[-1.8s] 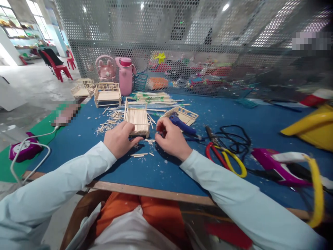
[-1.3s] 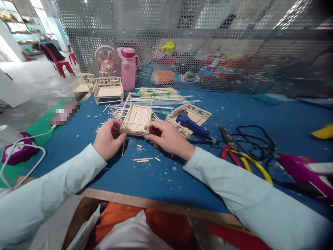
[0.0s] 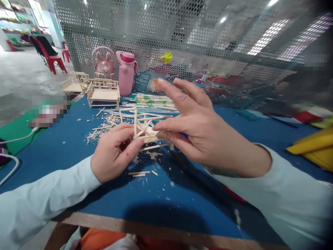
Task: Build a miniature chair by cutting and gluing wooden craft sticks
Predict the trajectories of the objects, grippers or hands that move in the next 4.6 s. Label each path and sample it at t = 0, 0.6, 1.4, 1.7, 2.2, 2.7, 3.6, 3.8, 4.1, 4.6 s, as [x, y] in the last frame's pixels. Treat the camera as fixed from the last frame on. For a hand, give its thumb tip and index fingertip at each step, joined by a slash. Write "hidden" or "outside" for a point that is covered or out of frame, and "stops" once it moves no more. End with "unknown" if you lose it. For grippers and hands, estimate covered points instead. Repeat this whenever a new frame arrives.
wooden stick chair frame with slatted seat: [147, 133] [147, 134] [149, 133] [149, 134] [157, 132] [165, 141] [162, 147] stops
left hand: [142, 138]/[145, 140] [143, 140]/[146, 144] [128, 129]/[136, 132] [133, 144]/[119, 117] [156, 148]/[147, 96] [168, 154]/[145, 110] [166, 154]/[143, 114] [167, 153]/[145, 115] stops
right hand: [163, 129]/[155, 133] [161, 135]/[155, 137] [180, 138]/[170, 128] [169, 142]/[163, 133] [175, 126]/[164, 120] [179, 121]/[164, 119] [172, 132]/[159, 129] [172, 131]/[159, 129] [173, 130]/[161, 127] [173, 130]/[162, 128]

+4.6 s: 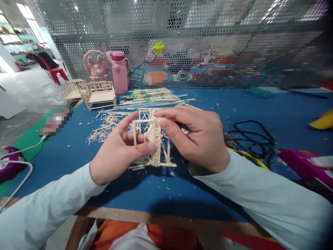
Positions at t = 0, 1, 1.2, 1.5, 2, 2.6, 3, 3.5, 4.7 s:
wooden stick chair frame with slatted seat: [153, 138] [155, 137] [155, 137] [155, 138] [154, 137] [155, 136] [152, 127] [143, 125] [143, 126]
left hand: [158, 144]/[140, 112] [158, 147]/[141, 110] [156, 143]/[140, 110] [157, 142]/[140, 109] [154, 134]/[137, 108] [135, 114]/[134, 106] [139, 130]/[138, 135] [135, 130]/[136, 128] [143, 143]/[130, 111]
right hand: [161, 121]/[151, 120] [162, 121]/[154, 117] [160, 122]/[153, 118] [160, 123]/[152, 118] [159, 123]/[153, 117] [162, 119]/[156, 115] [170, 118]/[164, 113] [155, 142]/[153, 135] [159, 144]/[152, 134]

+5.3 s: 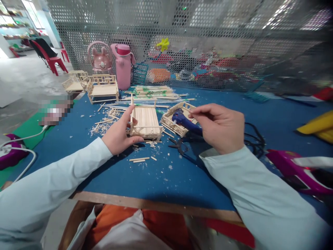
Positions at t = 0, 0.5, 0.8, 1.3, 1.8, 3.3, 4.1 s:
wooden stick chair frame with slatted seat: [145, 122] [140, 115] [141, 114] [145, 119] stops
left hand: [142, 139]/[136, 106] [133, 120]/[121, 97] [137, 123]/[123, 98] [132, 133]/[127, 104] [144, 153]/[143, 156] [113, 143]/[120, 141] [139, 138]/[135, 144]
right hand: [192, 112]/[190, 114] [163, 151]/[169, 153] [152, 153]/[161, 160] [155, 149]/[159, 156] [152, 159]/[141, 161] [153, 159]/[153, 157] [155, 152]/[154, 155]

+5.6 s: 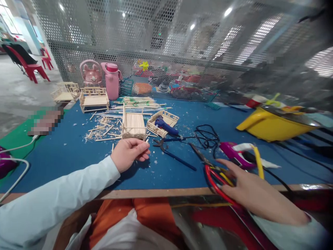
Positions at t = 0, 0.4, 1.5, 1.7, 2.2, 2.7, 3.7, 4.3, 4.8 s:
scissors with red and yellow handles: [213, 171] [190, 173] [159, 164] [162, 162] [182, 153] [171, 147] [168, 146] [170, 145] [167, 147]
short wooden stick piece: hidden hidden [146, 142] [146, 140] [148, 145] [150, 148] [150, 143] [151, 146] [150, 150]
left hand: [155, 143]/[149, 148] [152, 141]/[146, 148] [145, 142]/[144, 151] [144, 140]/[145, 147] [146, 152]/[142, 156] [150, 148]/[146, 153] [156, 145]/[154, 150] [156, 147]/[150, 154] [155, 151]/[148, 155]
right hand: [220, 180]/[212, 162] [182, 181]/[174, 164] [147, 163]/[147, 168] [151, 159]/[153, 160] [168, 151]/[170, 143] [157, 149]/[160, 141] [151, 145]/[156, 140] [149, 149]/[158, 139] [149, 150]/[156, 141]

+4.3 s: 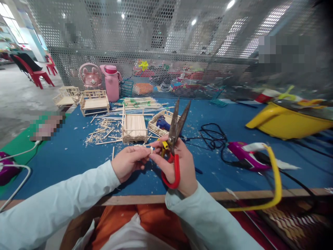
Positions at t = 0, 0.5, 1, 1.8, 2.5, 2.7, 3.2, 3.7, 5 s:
scissors with red and yellow handles: [171, 148] [167, 150] [168, 148] [163, 134] [164, 136] [163, 136] [161, 142] [161, 143] [157, 145]
short wooden stick piece: [151, 149] [151, 153] [150, 149] [151, 137] [149, 139] [149, 139] [149, 141] stops
left hand: [157, 150]/[151, 157] [156, 154]/[150, 159] [156, 151]/[153, 150] [160, 137]/[151, 146] [155, 146]/[153, 154] [156, 147]/[153, 155] [153, 141]/[153, 148] [152, 144]/[152, 148] [155, 145]/[153, 151]
right hand: [150, 152]/[159, 141] [150, 153]/[157, 143] [149, 152]/[157, 142] [146, 147]/[152, 129] [148, 148]/[153, 134] [147, 146]/[152, 133] [145, 146]/[151, 137] [146, 147]/[151, 138] [144, 151]/[147, 139]

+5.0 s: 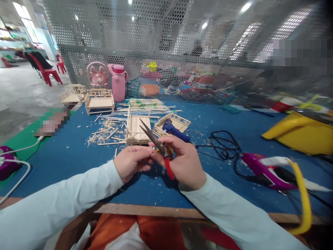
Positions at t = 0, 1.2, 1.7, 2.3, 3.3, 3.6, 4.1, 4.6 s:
scissors with red and yellow handles: [163, 151] hidden [228, 170] stops
short wooden stick piece: [153, 148] [155, 158] [148, 156] [151, 148] [147, 138] [145, 135] [158, 134] hidden
left hand: [161, 150]/[158, 157] [160, 160]/[157, 165] [148, 157]/[144, 166] [152, 150]/[154, 154] [144, 136]/[156, 123] [145, 137]/[156, 122] [143, 132]/[153, 119] [144, 132]/[153, 121]

